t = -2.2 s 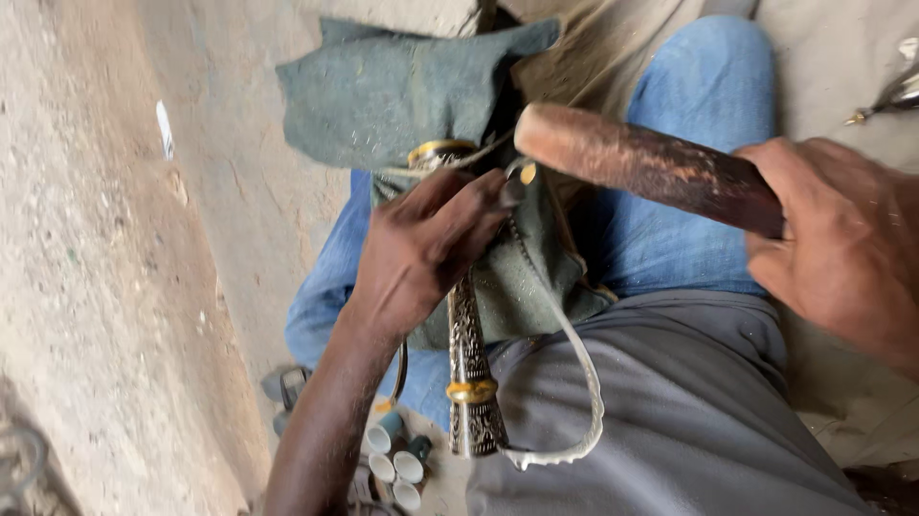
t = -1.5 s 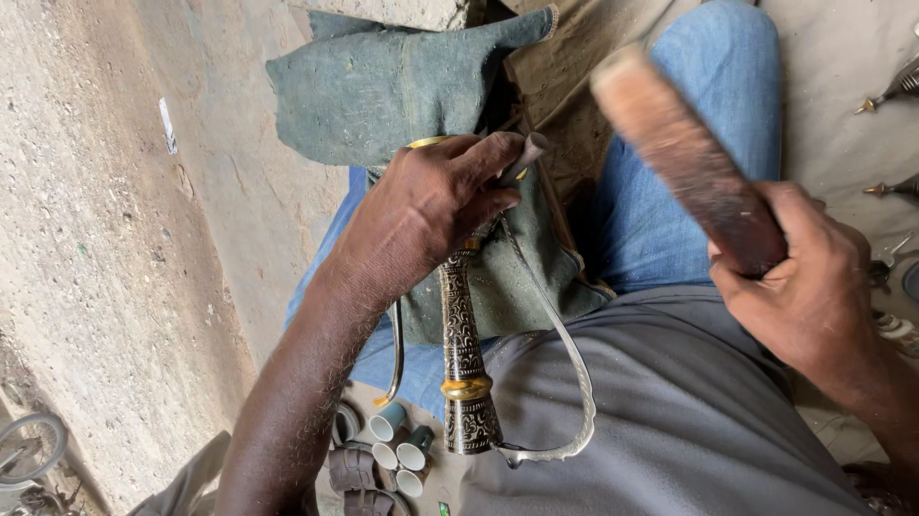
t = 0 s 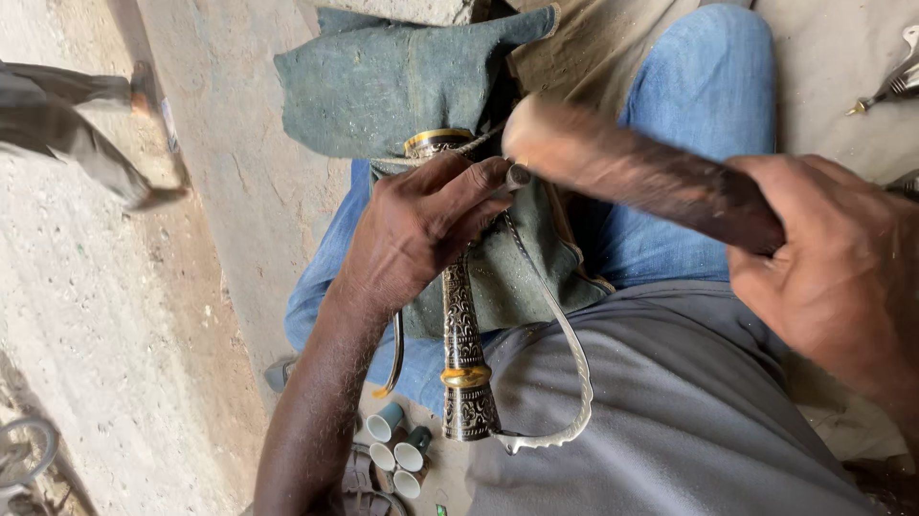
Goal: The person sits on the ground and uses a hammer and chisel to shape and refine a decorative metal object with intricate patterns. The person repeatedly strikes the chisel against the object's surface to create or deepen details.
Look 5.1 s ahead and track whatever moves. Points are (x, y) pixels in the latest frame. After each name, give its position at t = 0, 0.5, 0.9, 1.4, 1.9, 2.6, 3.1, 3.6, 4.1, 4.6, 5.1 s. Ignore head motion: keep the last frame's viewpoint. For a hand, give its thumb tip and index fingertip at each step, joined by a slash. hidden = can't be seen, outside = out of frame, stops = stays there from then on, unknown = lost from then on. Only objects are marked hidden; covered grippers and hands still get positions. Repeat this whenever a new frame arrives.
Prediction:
wooden striking stick: (653, 175) (662, 166) (737, 162) (776, 117) (719, 162) (605, 205) (619, 178) (652, 207) (685, 221) (846, 196) (898, 251)
small steel chisel: (510, 181) (509, 167) (437, 138) (361, 106) (296, 79) hidden hidden (363, 216) (417, 161) (526, 173) (555, 208)
left hand: (505, 212)/(509, 160) (507, 203)/(506, 157) (526, 404)/(521, 392) (572, 412)/(580, 388) (308, 109)/(331, 98) (408, 239)/(425, 227) (405, 211)/(427, 197) (371, 216)/(360, 200) (453, 193)/(448, 162) (511, 209)/(541, 162) (516, 187)/(579, 194)
right hand: (736, 234)/(738, 182) (724, 246)/(726, 193) (687, 211)/(692, 157) (718, 166)/(728, 122) (657, 201)/(674, 158) (579, 203)/(584, 177) (590, 172)/(580, 159) (625, 193)/(620, 198) (648, 229)/(658, 204) (696, 295)/(727, 269) (721, 268)/(757, 265)

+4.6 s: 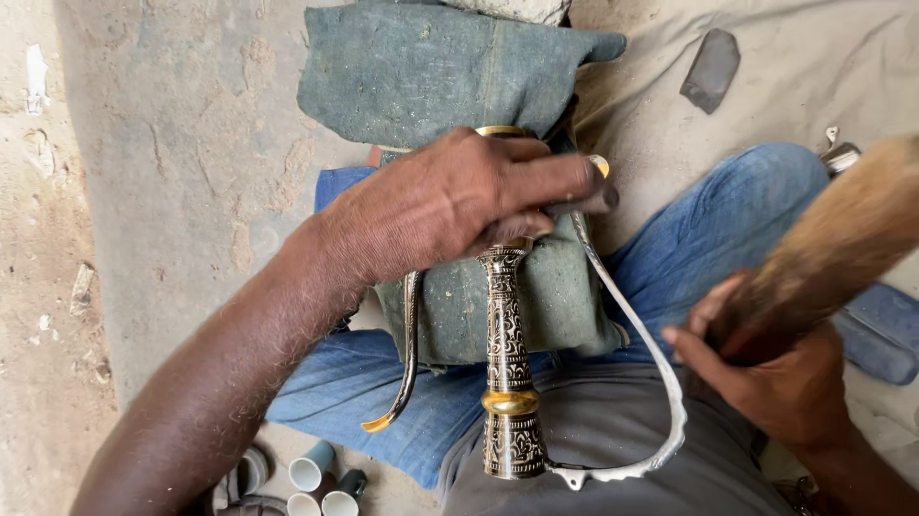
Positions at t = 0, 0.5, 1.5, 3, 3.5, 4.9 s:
wooden striking stick: (811, 258) (837, 306) (833, 156) (692, 199) (721, 184) (839, 89)
small steel chisel: (589, 201) (613, 238) (487, 189) hidden hidden (459, 189)
left hand: (566, 233)/(607, 192) (576, 213)/(636, 227) (511, 218)/(482, 175) (514, 222)/(499, 186) (518, 221)/(510, 178) (497, 207)/(469, 174)
right hand: (681, 334)/(711, 312) (693, 311)/(725, 311) (733, 287)/(767, 232) (852, 211)/(825, 160) (849, 216)/(823, 155) (848, 195)/(848, 152)

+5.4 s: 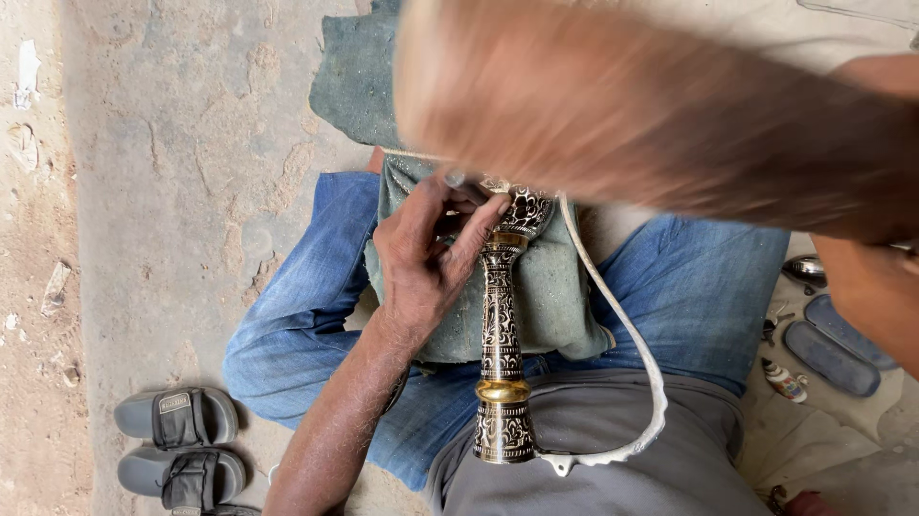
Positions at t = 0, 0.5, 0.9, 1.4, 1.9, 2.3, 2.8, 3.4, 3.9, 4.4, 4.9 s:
wooden striking stick: (661, 122) (645, 115) outside (683, 82) (683, 193) (691, 211) (693, 214) (696, 212) (697, 214) (697, 215) (676, 183)
small steel chisel: (462, 185) (482, 180) (410, 182) (290, 254) (344, 217) (356, 210) (376, 210) (384, 207) stops
left hand: (496, 207)/(470, 177) (507, 206)/(487, 170) (455, 192)/(428, 170) (303, 259)/(290, 238) (376, 232)/(356, 216) (390, 229)/(377, 225) (407, 230)/(395, 226) (417, 230)/(403, 223) (420, 231)/(404, 233) (420, 231)/(406, 236) (420, 228)/(411, 222)
right hand: (806, 191)/(816, 144) (736, 138)/(759, 115) (689, 166)/(703, 167) (654, 232)/(674, 248) (643, 253)/(643, 250) (635, 236)/(641, 218) (632, 291)/(611, 241) (643, 241)/(668, 241) (645, 241)/(670, 249) (643, 240)/(668, 245) (631, 246)/(646, 223)

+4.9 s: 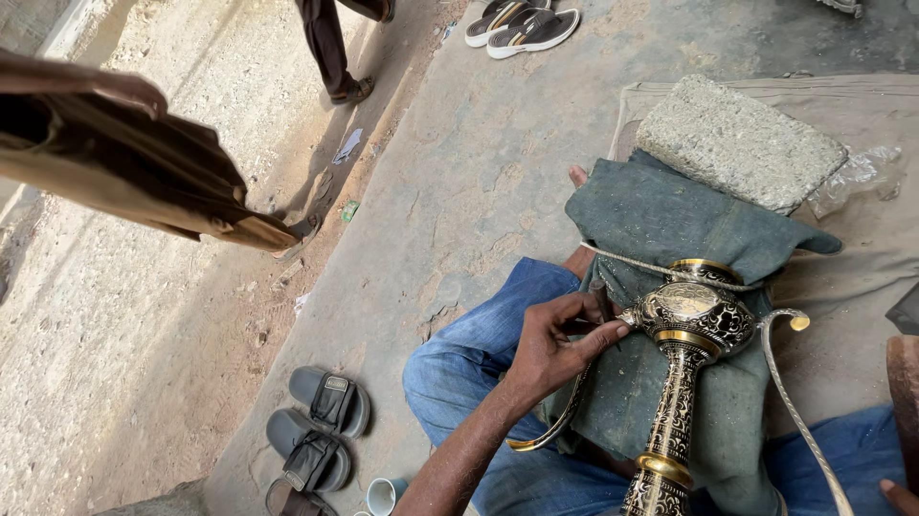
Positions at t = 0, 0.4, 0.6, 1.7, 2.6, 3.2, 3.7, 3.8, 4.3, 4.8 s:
wooden striking stick: (906, 401) (916, 418) outside (916, 425) outside outside outside outside outside outside
small steel chisel: (600, 304) (606, 300) (613, 299) (630, 303) (744, 277) (757, 291) (761, 296) (766, 297) (770, 297) (774, 304)
left hand: (622, 331)/(613, 324) (626, 329)/(615, 325) (634, 328)/(622, 325) (647, 335)/(645, 317) (742, 316)/(743, 272) (743, 332)/(754, 280) (744, 333)/(759, 279) (754, 331)/(766, 276) (756, 335)/(780, 279) (757, 338)/(787, 286)
right hand: (828, 448)/(854, 431) (819, 455)/(819, 409) (822, 467)/(810, 410) (829, 442)/(859, 420) outside outside outside outside outside outside

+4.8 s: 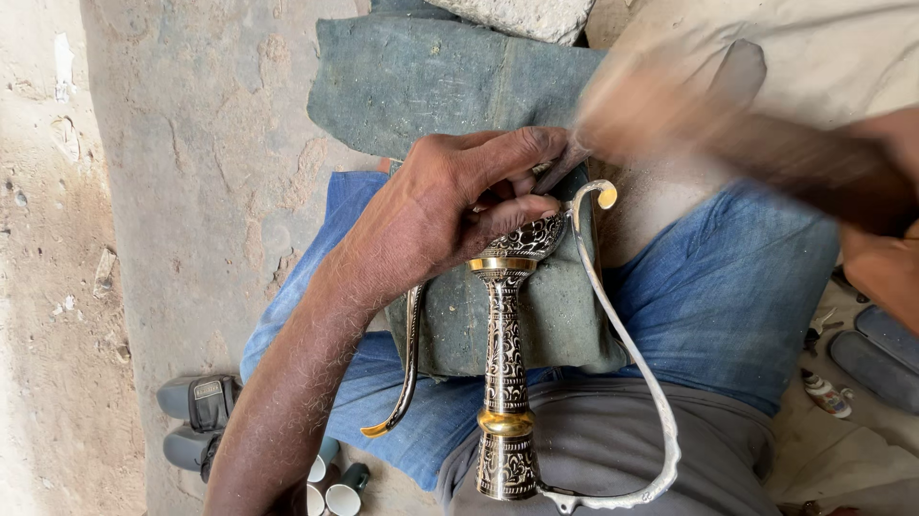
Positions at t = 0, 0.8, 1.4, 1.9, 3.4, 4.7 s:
wooden striking stick: (761, 143) (881, 130) (884, 182) (861, 113) (842, 174) (774, 201)
small steel chisel: (561, 166) (572, 166) (576, 166) (574, 133) (594, 140) (612, 157)
left hand: (554, 215)/(570, 137) (555, 213)/(583, 137) (561, 211)/(590, 136) (564, 186)/(568, 125) (576, 193)/(599, 108) (577, 199)/(612, 132)
right hand: (807, 202)/(810, 199) (815, 211)/(821, 204) (829, 203)/(834, 181) (805, 215)/(817, 192) (750, 271)/(773, 243) (719, 272)/(727, 244)

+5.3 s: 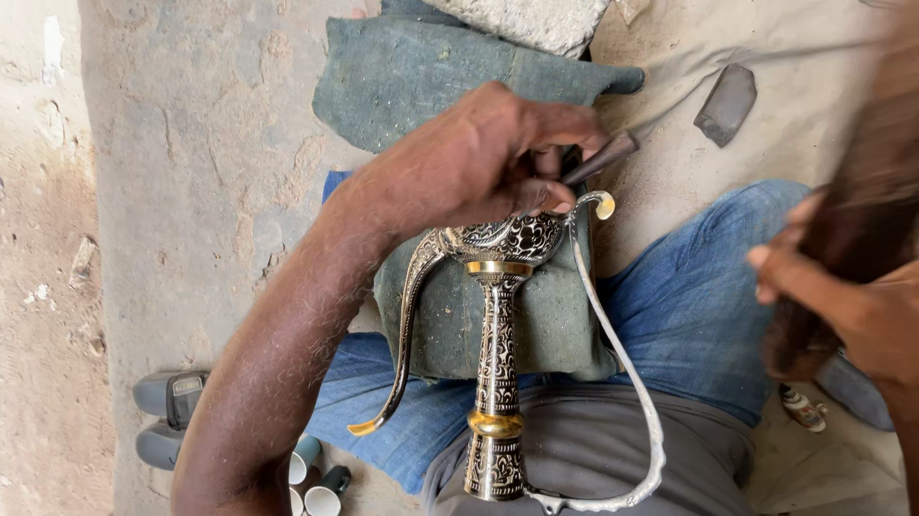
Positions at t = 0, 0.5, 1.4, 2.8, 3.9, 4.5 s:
wooden striking stick: (854, 201) (751, 276) (882, 56) (774, 295) (824, 254) (880, 199)
small steel chisel: (597, 161) (500, 153) (507, 165) (606, 240) (555, 180) (561, 212)
left hand: (573, 206)/(591, 145) (510, 204)/(503, 166) (524, 211)/(502, 164) (571, 258)/(605, 225) (545, 224)/(551, 175) (540, 242)/(567, 188)
right hand: (752, 260)/(773, 256) (713, 304)/(717, 268) (865, 127)/(830, 73) (687, 362)/(726, 335) (732, 344)/(775, 311) (828, 267)/(834, 245)

